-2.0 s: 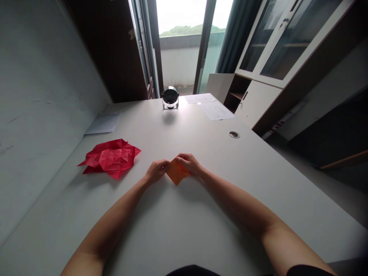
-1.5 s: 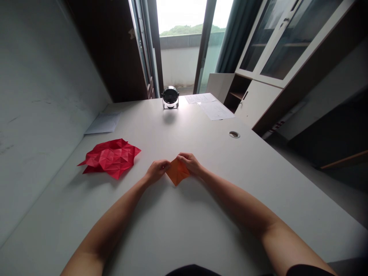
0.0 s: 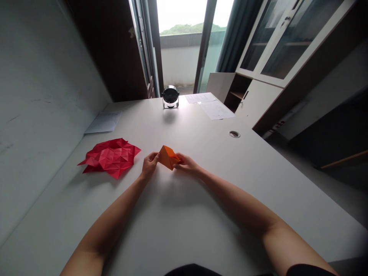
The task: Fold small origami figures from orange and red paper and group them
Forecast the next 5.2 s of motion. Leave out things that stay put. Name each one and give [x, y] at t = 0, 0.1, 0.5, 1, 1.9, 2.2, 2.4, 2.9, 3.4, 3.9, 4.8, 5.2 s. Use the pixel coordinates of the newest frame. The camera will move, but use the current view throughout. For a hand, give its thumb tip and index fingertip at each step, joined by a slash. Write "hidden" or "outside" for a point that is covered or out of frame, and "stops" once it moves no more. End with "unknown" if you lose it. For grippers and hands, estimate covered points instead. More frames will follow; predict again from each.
small orange folded paper: [167, 157] [168, 158] [172, 160] [172, 158] [172, 157] [172, 160] [172, 160] [172, 161] [172, 161] [169, 169] stops
left hand: [160, 154]/[162, 156] [161, 155]/[164, 156] [164, 158]/[165, 156] [164, 163]/[168, 155] [167, 161]/[168, 160] [167, 162]/[168, 156] [168, 162]/[169, 155] [168, 162]/[169, 156] [168, 162]/[169, 155] [169, 162]/[169, 163] [165, 158]/[166, 160] [165, 159]/[167, 162]
right hand: [174, 165]/[172, 161] [173, 166]/[174, 164] [176, 161]/[176, 160] [182, 158]/[179, 158] [176, 158]/[178, 160] [176, 159]/[179, 160] [176, 160]/[179, 161] [176, 159]/[178, 159] [177, 156]/[179, 160] [174, 162]/[177, 165] [176, 158]/[182, 163] [179, 156]/[184, 162]

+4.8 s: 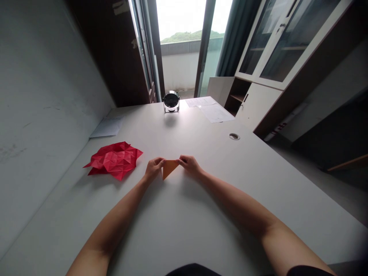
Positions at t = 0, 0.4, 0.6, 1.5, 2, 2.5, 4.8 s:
small orange folded paper: [169, 167] [171, 169] [172, 168] [174, 171] [172, 168] [175, 164] [176, 158]
right hand: [177, 160]/[183, 165] [180, 159]/[184, 164] [180, 158]/[185, 164] [181, 159]/[186, 166] [182, 158]/[184, 167] [178, 161]/[176, 164] [175, 159]/[178, 159]

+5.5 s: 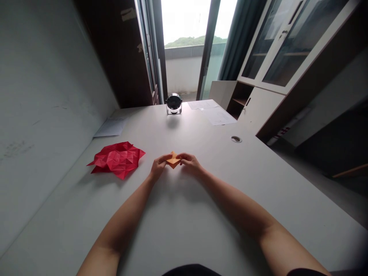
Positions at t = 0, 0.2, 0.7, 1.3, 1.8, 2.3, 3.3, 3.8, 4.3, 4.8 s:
left hand: [168, 162]/[172, 156] [168, 162]/[172, 157] [172, 161]/[173, 155] [172, 160]/[173, 161] [170, 159]/[171, 161] [171, 160]/[172, 162] [171, 160]/[170, 163] [172, 161]/[171, 167] [172, 161]/[173, 164] [170, 159]/[170, 161]

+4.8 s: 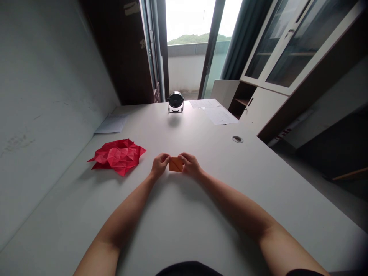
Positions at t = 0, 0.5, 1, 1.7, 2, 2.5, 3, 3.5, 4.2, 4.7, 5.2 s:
right hand: [180, 157]/[179, 160] [178, 163]/[175, 160] [175, 164]/[174, 164] [180, 156]/[178, 151] [179, 157]/[176, 155] [180, 157]/[177, 156] [178, 159]/[176, 158] [178, 160]/[177, 159] [180, 158]/[179, 158] [180, 157]/[180, 157] [179, 158]/[177, 158]

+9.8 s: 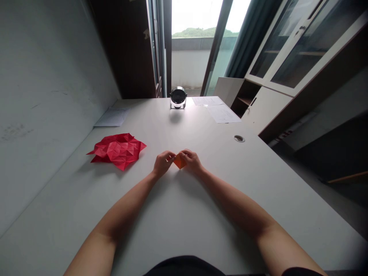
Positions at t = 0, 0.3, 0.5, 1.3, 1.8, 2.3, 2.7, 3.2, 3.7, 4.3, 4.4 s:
small orange folded paper: [180, 160] [180, 159] [180, 159] [176, 155] [174, 160] [174, 161] [177, 159] [178, 160] [177, 150] stops
left hand: [175, 157]/[176, 157] [175, 156]/[175, 157] [175, 156]/[175, 157] [172, 153]/[172, 155] [172, 153]/[174, 155] [172, 154]/[174, 155] [172, 154]/[173, 157] [173, 154]/[174, 157] [170, 151]/[171, 152] [172, 154]/[171, 154] [173, 155]/[173, 155]

